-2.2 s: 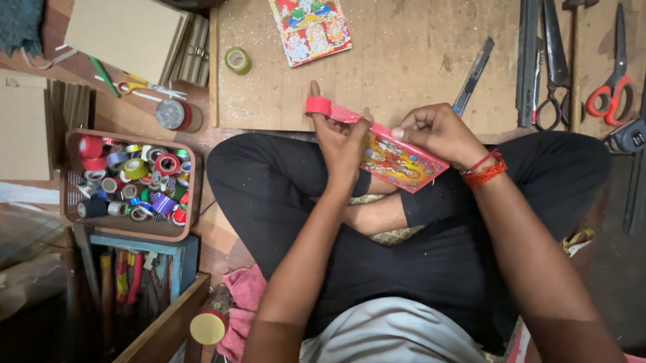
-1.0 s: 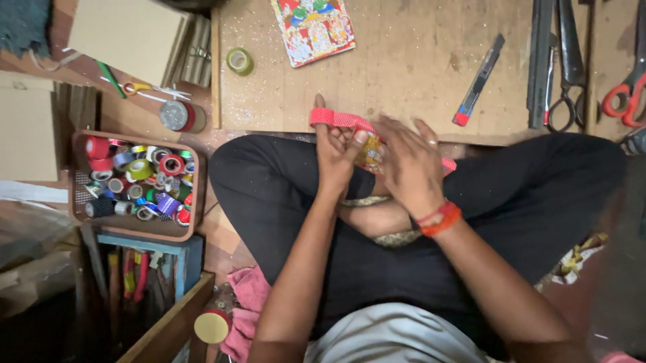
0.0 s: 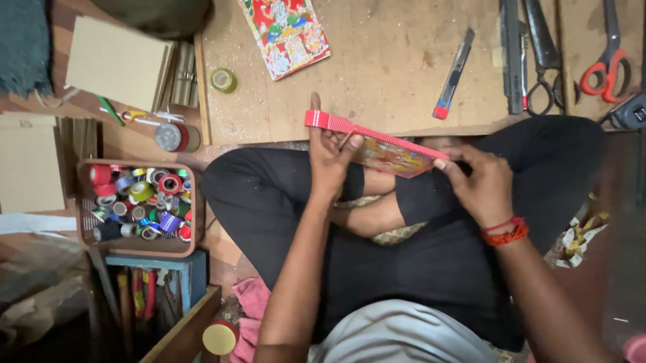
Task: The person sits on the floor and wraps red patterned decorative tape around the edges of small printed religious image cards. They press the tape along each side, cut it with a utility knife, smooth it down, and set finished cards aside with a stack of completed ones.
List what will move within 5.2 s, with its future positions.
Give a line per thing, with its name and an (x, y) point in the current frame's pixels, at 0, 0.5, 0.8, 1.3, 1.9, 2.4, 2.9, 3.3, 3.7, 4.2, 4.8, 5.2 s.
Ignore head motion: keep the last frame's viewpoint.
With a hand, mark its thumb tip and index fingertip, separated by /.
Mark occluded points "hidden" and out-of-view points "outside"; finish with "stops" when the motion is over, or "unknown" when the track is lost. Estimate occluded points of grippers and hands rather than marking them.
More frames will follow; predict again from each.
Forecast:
yellow deity picture card with red border: (394, 156) (405, 156) (394, 144) (392, 144) (397, 150) (396, 150) (394, 154) (395, 157) (392, 157) (381, 162) (395, 165) (387, 174)
red patterned tape roll: (317, 119) (383, 92) (321, 86) (321, 90) (329, 98) (328, 98) (325, 100) (324, 105) (323, 104) (321, 110) (320, 113) (304, 136)
utility knife with red end: (454, 75) (454, 75) (454, 75) (454, 75) (454, 75) (454, 75) (454, 75) (454, 75) (454, 75) (454, 75) (454, 75) (441, 74)
left hand: (363, 135)/(312, 93) (404, 129)/(386, 98) (364, 102)/(317, 60) (367, 102)/(313, 60) (372, 106)/(324, 66) (370, 107)/(323, 69) (369, 107)/(318, 72) (363, 107)/(315, 80) (366, 118)/(320, 82) (366, 117)/(322, 85) (366, 121)/(323, 89) (354, 146)/(305, 113)
right hand: (438, 162)/(446, 153) (415, 155)/(420, 150) (416, 151)/(416, 136) (415, 150)/(415, 133) (422, 156)/(422, 142) (438, 143)/(445, 132) (430, 134)/(435, 119) (409, 139)/(398, 105) (384, 125)/(388, 119) (387, 162)/(373, 126) (466, 162)/(466, 138) (423, 55)/(451, 19)

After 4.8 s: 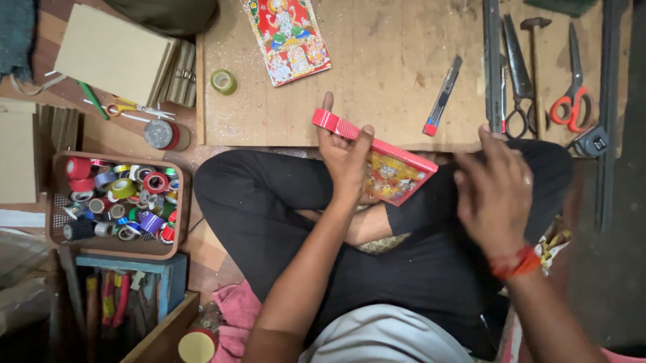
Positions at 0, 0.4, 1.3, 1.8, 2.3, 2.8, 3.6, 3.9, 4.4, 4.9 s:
yellow deity picture card with red border: (394, 173) (387, 180) (377, 182) (377, 180) (376, 178) (384, 175) (389, 177) (399, 179) (407, 179) (415, 181)
red patterned tape roll: (325, 119) (312, 139) (317, 134) (318, 132) (315, 148) (329, 147) (315, 154) (326, 151) (341, 152) (312, 125)
utility knife with red end: (442, 96) (434, 94) (404, 71) (407, 67) (434, 76) (430, 96) stops
left hand: (369, 130)/(329, 97) (358, 152)/(311, 118) (361, 159)/(298, 119) (358, 158)/(298, 116) (360, 153)/(289, 130) (372, 152)/(310, 125) (360, 155)/(302, 130) (371, 159)/(326, 122) (386, 161)/(350, 125) (345, 145)/(322, 122)
right hand: (460, 173)/(461, 151) (422, 75)/(449, 45) (353, 150)/(345, 142) (350, 146)/(343, 140) (390, 113)/(372, 115) (400, 170)/(390, 146) (413, 176)/(402, 155) (430, 179)/(442, 173) (420, 184)/(419, 163) (436, 168)/(440, 147)

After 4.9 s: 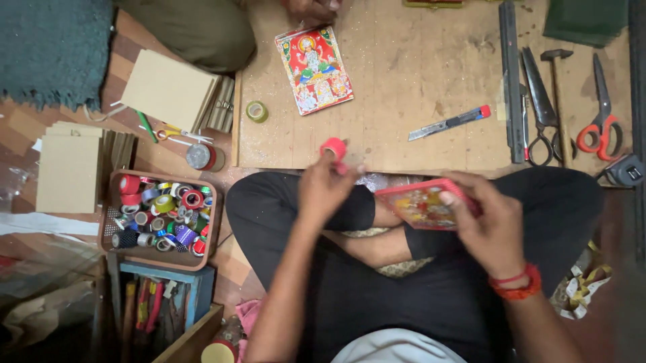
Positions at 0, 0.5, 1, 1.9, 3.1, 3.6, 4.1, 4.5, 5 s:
yellow deity picture card with red border: (426, 205) (460, 200) (435, 202) (416, 205) (329, 125) (337, 120) (354, 136) (349, 128) outside
red patterned tape roll: (334, 150) (306, 144) stops
left hand: (363, 170)/(342, 148) (403, 191)/(404, 157) (411, 174)/(418, 157) (397, 197)/(400, 169) (320, 163)/(323, 150) (335, 161)/(344, 158) (354, 181)/(353, 168) (352, 172)/(346, 165) (313, 149)/(294, 128)
right hand: (447, 193)/(450, 174) (516, 179)/(523, 161) (440, 208)/(458, 168) (436, 197)/(467, 162) (364, 155)/(362, 147) (373, 151)/(370, 145) (389, 167)/(385, 163) (385, 160)/(388, 149) outside/(443, 3)

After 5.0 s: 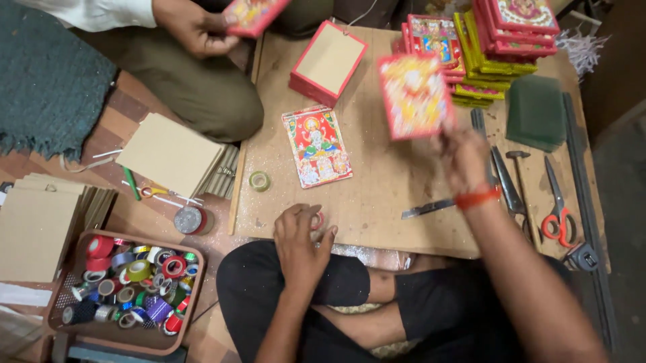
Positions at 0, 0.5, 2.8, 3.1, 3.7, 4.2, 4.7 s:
yellow deity picture card with red border: (416, 96) (434, 45) hidden hidden hidden hidden hidden
red and silver deity picture card: (317, 146) (317, 146) (362, 194) (377, 218) stops
clear rectangular cover sheet: hidden hidden hidden (520, 203) (390, 215) stops
left hand: (331, 231)/(316, 211) (286, 204)/(274, 186) (348, 183)/(349, 176) (371, 199)/(371, 186) (362, 252)/(359, 221) (357, 245)/(358, 225) (354, 245)/(355, 225)
right hand: (446, 115)/(451, 121) (450, 113)/(449, 102) (558, 193)/(575, 177) (524, 209)/(538, 195) (420, 244)/(423, 224) (421, 239)/(420, 228) (419, 243)/(417, 231)

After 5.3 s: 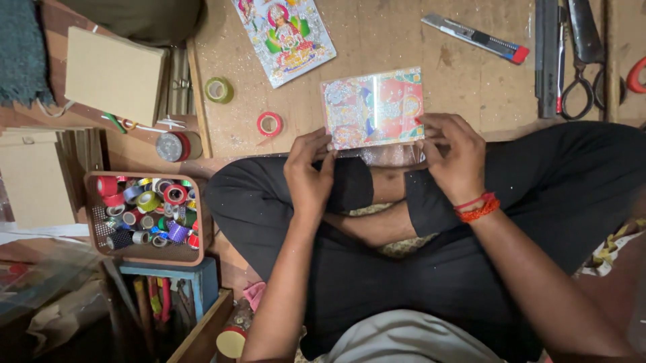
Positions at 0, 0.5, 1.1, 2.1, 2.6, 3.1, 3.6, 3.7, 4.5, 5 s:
red patterned tape roll: (270, 124) (270, 124) (270, 124) (270, 124) (270, 124) (270, 124) (270, 124) (270, 124) (402, 167) (421, 183)
left hand: (333, 152)/(328, 135) (329, 149)/(318, 130) (329, 148)/(320, 130) (329, 151)/(326, 137) (331, 141)/(327, 128) (338, 131)/(333, 115) (332, 130)/(327, 116) (330, 135)/(323, 114) (403, 187)/(394, 155) (311, 132)/(310, 132)
right hand: (422, 142)/(422, 119) (420, 140)/(418, 128) (419, 141)/(418, 129) (415, 142)/(411, 128) (416, 150)/(413, 131) (450, 120)/(439, 104) (437, 110)/(424, 101) (435, 112)/(422, 102) (410, 183)/(417, 174) (416, 191)/(415, 174)

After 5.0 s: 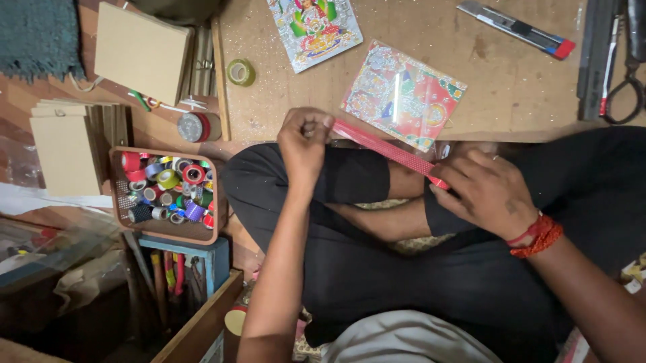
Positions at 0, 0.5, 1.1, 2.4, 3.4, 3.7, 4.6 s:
red patterned tape roll: (440, 182) (441, 173) (440, 176) (424, 154) stops
left hand: (330, 121)/(329, 121) (337, 107)/(334, 105) (342, 104)/(336, 105) (339, 106)/(330, 107) (333, 107)/(328, 107) (336, 108)/(323, 98) (333, 107)/(319, 79)
right hand: (435, 189)/(435, 172) (436, 183)/(431, 158) (436, 185)/(425, 157) (420, 151)/(415, 135) (428, 145)/(406, 128) (430, 147)/(406, 128) (435, 148)/(406, 130)

